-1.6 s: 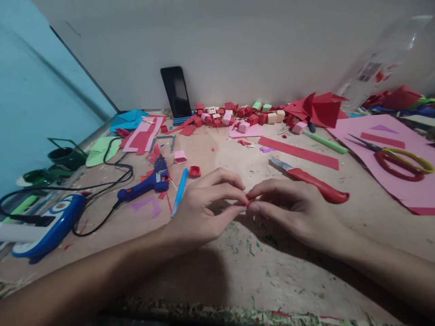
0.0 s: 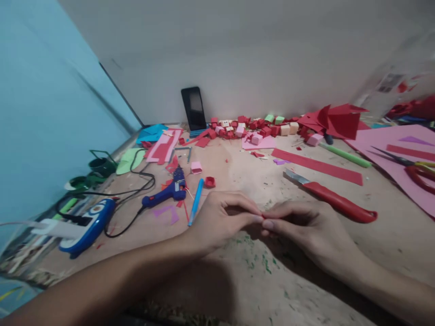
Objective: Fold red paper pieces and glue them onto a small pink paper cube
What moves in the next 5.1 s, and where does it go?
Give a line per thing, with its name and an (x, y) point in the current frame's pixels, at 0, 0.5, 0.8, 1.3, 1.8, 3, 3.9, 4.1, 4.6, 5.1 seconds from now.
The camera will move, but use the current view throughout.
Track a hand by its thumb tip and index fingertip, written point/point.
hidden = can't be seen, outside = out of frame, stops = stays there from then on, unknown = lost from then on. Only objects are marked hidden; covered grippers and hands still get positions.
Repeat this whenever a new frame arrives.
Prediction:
small red accordion-folded paper strip: (263, 218) (270, 222) (265, 221) (265, 189) hidden (265, 184) stops
small open pink paper cube: (196, 168) (196, 168) (196, 168) (196, 168) hidden (259, 215) (250, 219) (253, 213) (250, 214) (249, 207)
left hand: (263, 219)/(264, 222) (282, 235)/(270, 219) (277, 238)/(266, 224) (244, 195)/(244, 188) (203, 167)/(204, 161) (258, 220)/(260, 201) (242, 216)/(249, 222) (246, 217)/(250, 220) (251, 221)/(250, 224) (239, 212)/(252, 217)
right hand: (255, 225)/(262, 230) (264, 223)/(267, 233) (262, 226)/(269, 237) (264, 193)/(264, 191) (263, 204)/(252, 206) (268, 223)/(260, 210) (254, 221)/(249, 224) (255, 217)/(250, 215) (257, 218)/(250, 212) (260, 210)/(254, 207)

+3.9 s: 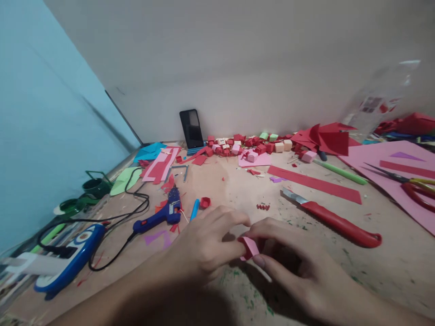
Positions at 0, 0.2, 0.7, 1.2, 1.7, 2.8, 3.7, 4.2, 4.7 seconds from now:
small red accordion-folded paper strip: (263, 206) (263, 206) (263, 206) (263, 206) hidden hidden (257, 234) (253, 226) (235, 204)
small open pink paper cube: (249, 247) (251, 240) (248, 241) (246, 234) (262, 271) stops
small open red paper cube: (205, 203) (205, 203) (205, 203) (205, 203) hidden (255, 234) (245, 241) (239, 245) (239, 245)
left hand: (240, 245)/(248, 252) (243, 246)/(248, 250) (249, 251)/(249, 254) (236, 240)/(251, 245) (229, 230)/(229, 224) (250, 235)/(255, 237) (259, 237)/(257, 239) (252, 229)/(248, 229) (158, 223)/(164, 205)
right hand: (252, 251)/(248, 255) (253, 246)/(248, 244) (255, 247)/(248, 240) (259, 237)/(252, 234) (260, 220)/(255, 220) (254, 234)/(257, 234) (251, 239)/(257, 243) (251, 224)/(254, 225) (234, 205)/(237, 206)

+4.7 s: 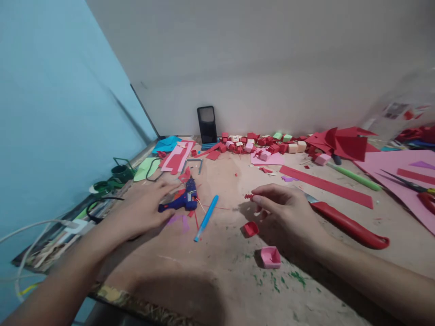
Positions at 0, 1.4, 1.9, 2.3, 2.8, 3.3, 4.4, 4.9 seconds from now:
small red accordion-folded paper strip: (249, 197) (246, 187) (245, 188) (242, 200) (235, 210) (235, 209) (255, 202) (257, 202)
blue hot glue gun: (184, 200) hidden (206, 199) (209, 196) (214, 193) (205, 184) (213, 204) (214, 214)
square red paper scrap: hidden hidden (208, 209) (216, 204) (226, 197) (228, 201) (208, 182) (208, 182)
right hand: (250, 196)/(251, 199) (245, 184)/(247, 183) (244, 184)/(245, 185) (237, 199)/(238, 202) (231, 211)/(228, 208) (232, 205)/(235, 211) (255, 198)/(258, 199) (257, 198)/(258, 199)

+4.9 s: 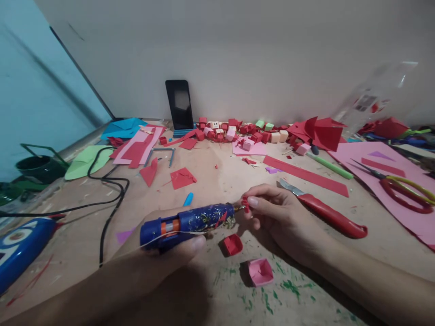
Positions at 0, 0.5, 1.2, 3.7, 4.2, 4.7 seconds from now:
small red accordion-folded paper strip: (245, 204) (245, 203) (244, 203) (263, 203) (269, 207) (265, 212)
small open red paper cube: (233, 244) (233, 244) (233, 244) (233, 244) (226, 244) (226, 234)
blue hot glue gun: (187, 225) (190, 228) (189, 228) (191, 213) (183, 220) (183, 220)
left hand: (208, 235)/(217, 231) (216, 240)/(230, 217) (216, 240)/(226, 221) (185, 233)/(194, 197) (239, 263)/(233, 244) (237, 253)/(233, 233)
right hand: (246, 200)/(247, 200) (247, 198)/(248, 198) (245, 198)/(246, 199) (265, 197)/(258, 185) (270, 196)/(262, 183) (268, 203)/(259, 192)

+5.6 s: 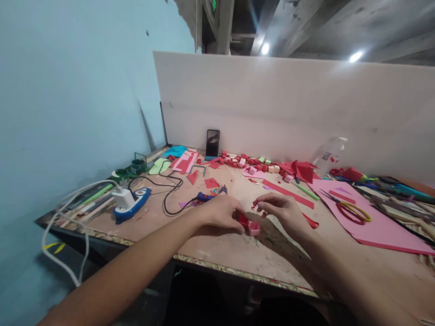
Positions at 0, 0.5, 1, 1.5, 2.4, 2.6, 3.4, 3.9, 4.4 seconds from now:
small red accordion-folded paper strip: (255, 207) (246, 219) (230, 241) (229, 240) (231, 246) (230, 247) (229, 248) hidden hidden
small open red paper cube: (242, 220) (229, 237) (230, 250) (231, 252) (227, 248) stops
left hand: (246, 235)/(244, 228) (232, 245)/(224, 244) (231, 261)/(229, 253) (232, 261)/(229, 257) (230, 262)/(229, 256) (229, 261)/(228, 256) (228, 261)/(229, 257) (226, 261)/(228, 260) (221, 257)/(227, 259)
right hand: (256, 204)/(256, 205) (249, 217)/(248, 220) (235, 240)/(232, 246) (233, 240)/(227, 241) (236, 244)/(232, 251) (237, 244)/(234, 253) (234, 245)/(233, 256) (235, 250)/(230, 262) (240, 254)/(229, 263)

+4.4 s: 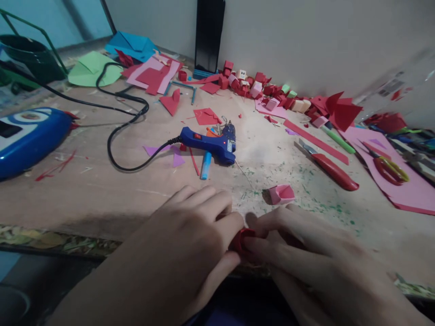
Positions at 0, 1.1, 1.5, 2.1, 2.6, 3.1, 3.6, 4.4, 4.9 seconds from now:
small open red paper cube: (243, 242) (240, 240) (234, 235) (242, 244) (244, 243) (246, 244) (247, 245) (246, 240) (245, 244)
left hand: (226, 244)/(237, 249) (224, 249)/(232, 245) (216, 249)/(231, 245) (230, 250)/(236, 247) (226, 249)/(230, 245) (235, 242)/(235, 244) (235, 241)/(235, 246) (231, 239)/(237, 245) (231, 245)/(235, 247)
right hand: (268, 250)/(242, 258) (258, 255)/(249, 270) (241, 248)/(240, 253) (261, 255)/(245, 271) (275, 252)/(249, 264) (260, 240)/(267, 266) (262, 231)/(265, 241) (255, 230)/(272, 263) (251, 251)/(260, 272)

